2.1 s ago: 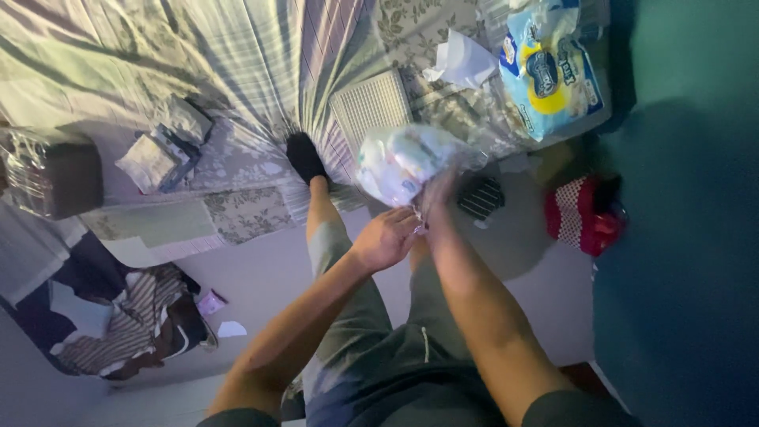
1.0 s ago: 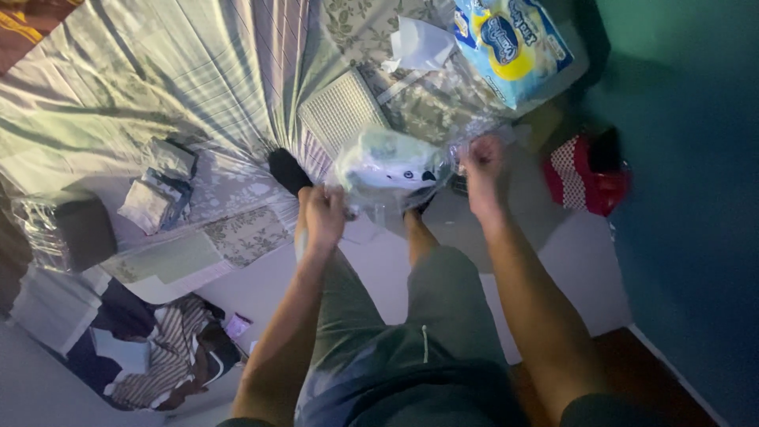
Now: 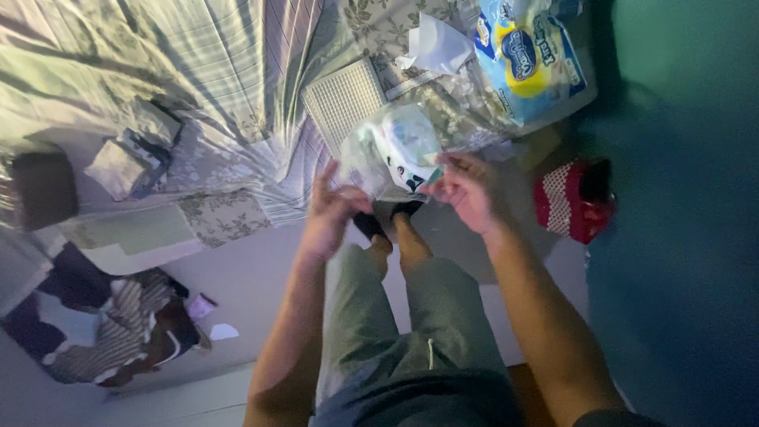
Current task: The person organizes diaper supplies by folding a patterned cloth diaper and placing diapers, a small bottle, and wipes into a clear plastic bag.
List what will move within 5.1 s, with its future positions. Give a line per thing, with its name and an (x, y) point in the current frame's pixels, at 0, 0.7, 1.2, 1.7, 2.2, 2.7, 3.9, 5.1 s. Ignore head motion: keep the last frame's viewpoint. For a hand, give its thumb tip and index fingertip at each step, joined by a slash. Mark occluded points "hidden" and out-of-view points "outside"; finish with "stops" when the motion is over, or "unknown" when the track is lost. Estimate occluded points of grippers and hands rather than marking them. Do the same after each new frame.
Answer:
clear plastic bag with panda print: (389, 154) (334, 158) (304, 184) (358, 174) (371, 153) (370, 149) (356, 132) (342, 132)
bunch of white patterned diapers: (406, 147) (329, 148) (305, 179) (355, 161) (374, 147) (370, 147) (396, 113) (376, 133)
left hand: (356, 199)/(338, 161) (314, 195)/(325, 196) (333, 220)/(337, 232) (372, 264)/(374, 263) (356, 301)/(326, 199) (313, 129)/(356, 132) (384, 134)/(366, 123) (345, 127)/(347, 132)
right hand: (445, 167)/(436, 159) (380, 154)/(392, 147) (344, 195)/(353, 194) (364, 186)/(392, 139) (370, 195)/(388, 157) (373, 184)/(378, 165) (389, 142)/(394, 131) (376, 138)/(376, 121)

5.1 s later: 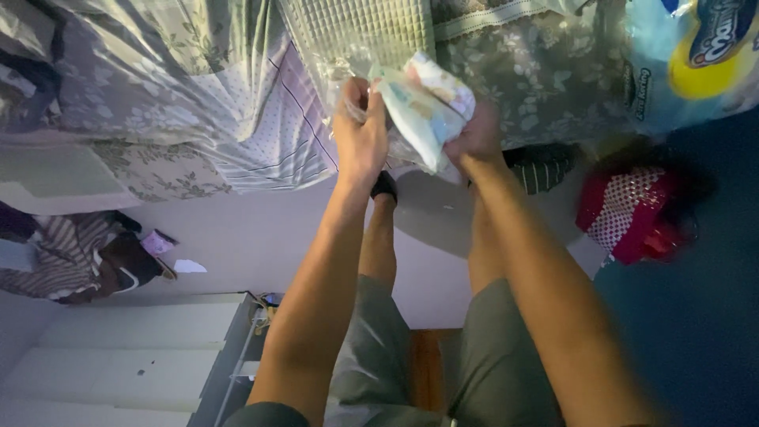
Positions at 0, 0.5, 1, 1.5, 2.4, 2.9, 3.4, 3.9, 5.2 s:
clear plastic bag with panda print: (370, 95) (369, 84) (437, 94) (446, 107) (418, 90) (430, 84) (406, 70) (415, 72) (481, 94)
bunch of white patterned diapers: (427, 107) (402, 104) (435, 91) (442, 93) (397, 79) (421, 61) (391, 40) (405, 37) (469, 81)
left hand: (378, 88)/(378, 95) (397, 139)/(392, 132) (436, 177)/(434, 171) (454, 180)/(449, 165) (421, 178)/(438, 158) (397, 166)/(389, 148) (379, 79)/(382, 80) (392, 86)/(401, 91) (418, 134)/(424, 123)
right hand: (426, 117)/(430, 83) (395, 130)/(408, 102) (479, 123)/(479, 109) (475, 133)/(442, 137) (415, 143)/(417, 110) (410, 106)/(469, 66) (386, 79)/(390, 67) (407, 63)/(408, 50) (536, 93)/(543, 111)

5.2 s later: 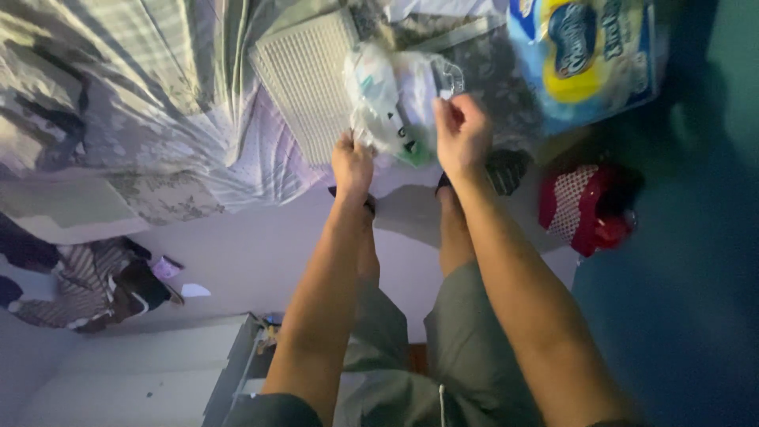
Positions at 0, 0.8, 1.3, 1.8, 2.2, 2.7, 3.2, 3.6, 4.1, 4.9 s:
clear plastic bag with panda print: (401, 104) (445, 148) (459, 169) (382, 189) (358, 214) (375, 204) (350, 208) (361, 197) (380, 174) (376, 180)
bunch of white patterned diapers: (389, 95) (425, 138) (453, 159) (354, 188) (330, 213) (354, 197) (328, 204) (339, 193) (361, 170) (358, 173)
left hand: (359, 142)/(365, 132) (447, 202)/(449, 200) (529, 298)/(527, 268) (267, 198)/(305, 156) (273, 171)/(334, 136) (295, 169)/(335, 135) (261, 217)/(282, 143) (266, 191)/(313, 130) (265, 173)/(329, 130) (254, 161)/(320, 110)
right hand: (435, 100)/(446, 114) (461, 153)/(493, 108) (440, 210)/(441, 176) (341, 242)/(350, 200) (317, 297)/(323, 237) (400, 242)/(395, 219) (354, 250)/(342, 245) (347, 237)/(342, 221) (398, 228)/(397, 184) (377, 257)/(385, 231)

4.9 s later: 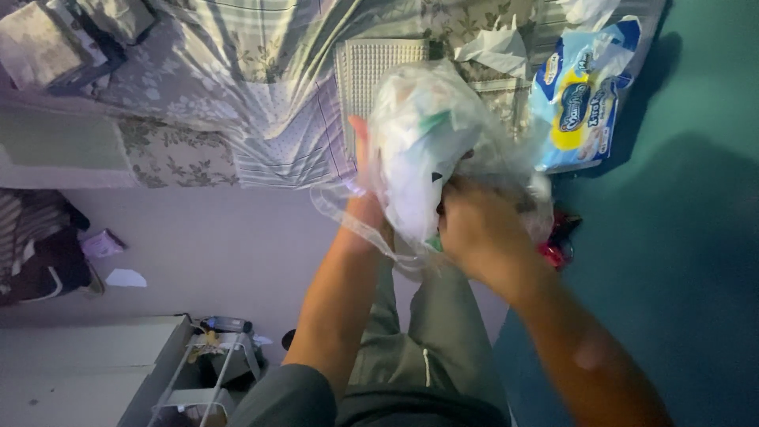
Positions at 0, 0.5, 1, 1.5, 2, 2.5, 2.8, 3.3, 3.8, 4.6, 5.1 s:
clear plastic bag with panda print: (433, 160) (427, 140) (442, 109) (442, 115) (441, 118) (475, 118) (504, 113) (543, 87) stops
bunch of white patterned diapers: (419, 152) (414, 131) (444, 100) (440, 106) (440, 107) (471, 108) (497, 104) (528, 80) stops
blue MamyPoko diaper package: (584, 100) (584, 100) (584, 100) (584, 100) (563, 105) (552, 130) (567, 125) (547, 118) (507, 142) (634, 124) outside
left hand: (347, 117)/(410, 92) (375, 116)/(425, 103) (413, 125)/(425, 117) (384, 134)/(402, 129) (391, 172)/(400, 177) (425, 191)/(435, 195) (439, 196)/(446, 202) (388, 211)/(386, 215) (414, 156)/(383, 141) (575, 111)/(583, 100) (727, 99)/(710, 101)
right hand: (443, 211)/(448, 194) (484, 173)/(577, 125) (470, 140)/(474, 122) (537, 122)/(567, 107) (562, 120)/(574, 114) (536, 71)/(530, 66) (606, 108)/(599, 109) (526, 164)/(529, 151) (529, 145)/(535, 147) (628, 182)/(632, 190) outside

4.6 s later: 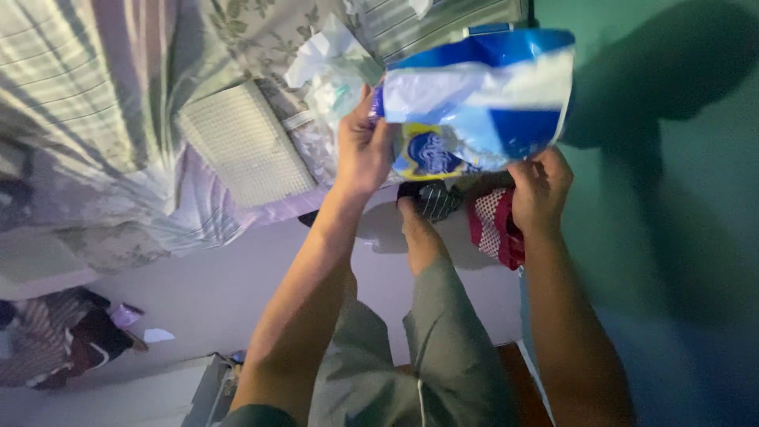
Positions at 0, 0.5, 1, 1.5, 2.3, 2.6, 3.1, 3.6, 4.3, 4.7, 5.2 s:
blue MamyPoko diaper package: (474, 104) (297, 213) hidden hidden outside outside outside hidden hidden hidden hidden
left hand: (397, 116)/(406, 99) (41, 306)/(113, 269) unknown
right hand: (514, 157)/(520, 164) (373, 259)/(404, 130) unknown

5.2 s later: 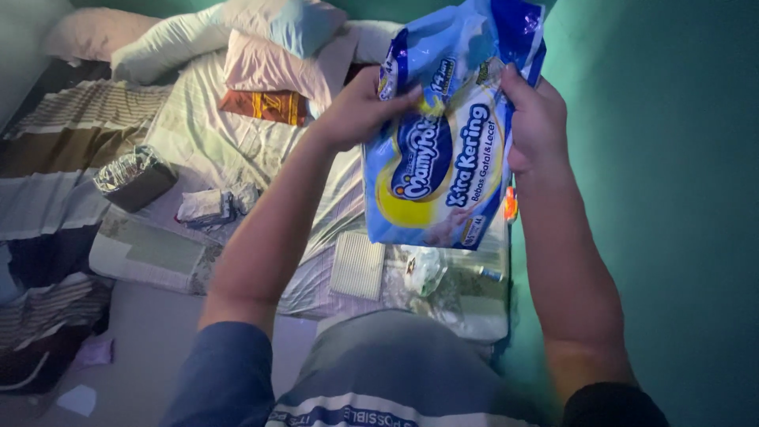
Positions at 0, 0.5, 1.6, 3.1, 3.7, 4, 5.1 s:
blue MamyPoko diaper package: (448, 136) (461, 160) (429, 208) (463, 233) (435, 283) (416, 299) (409, 308)
left hand: (419, 98)/(426, 89) (437, 78)/(451, 82) (401, 165)/(409, 154) (444, 200)/(446, 193) (398, 255)/(401, 245) (382, 274)/(391, 266) (385, 295)/(380, 277)
right hand: (509, 68)/(492, 62) (507, 120)/(499, 104) (474, 171)/(469, 158) (499, 202)/(494, 198) (475, 254)/(467, 238) (451, 276)/(442, 269) (435, 312)/(431, 303)

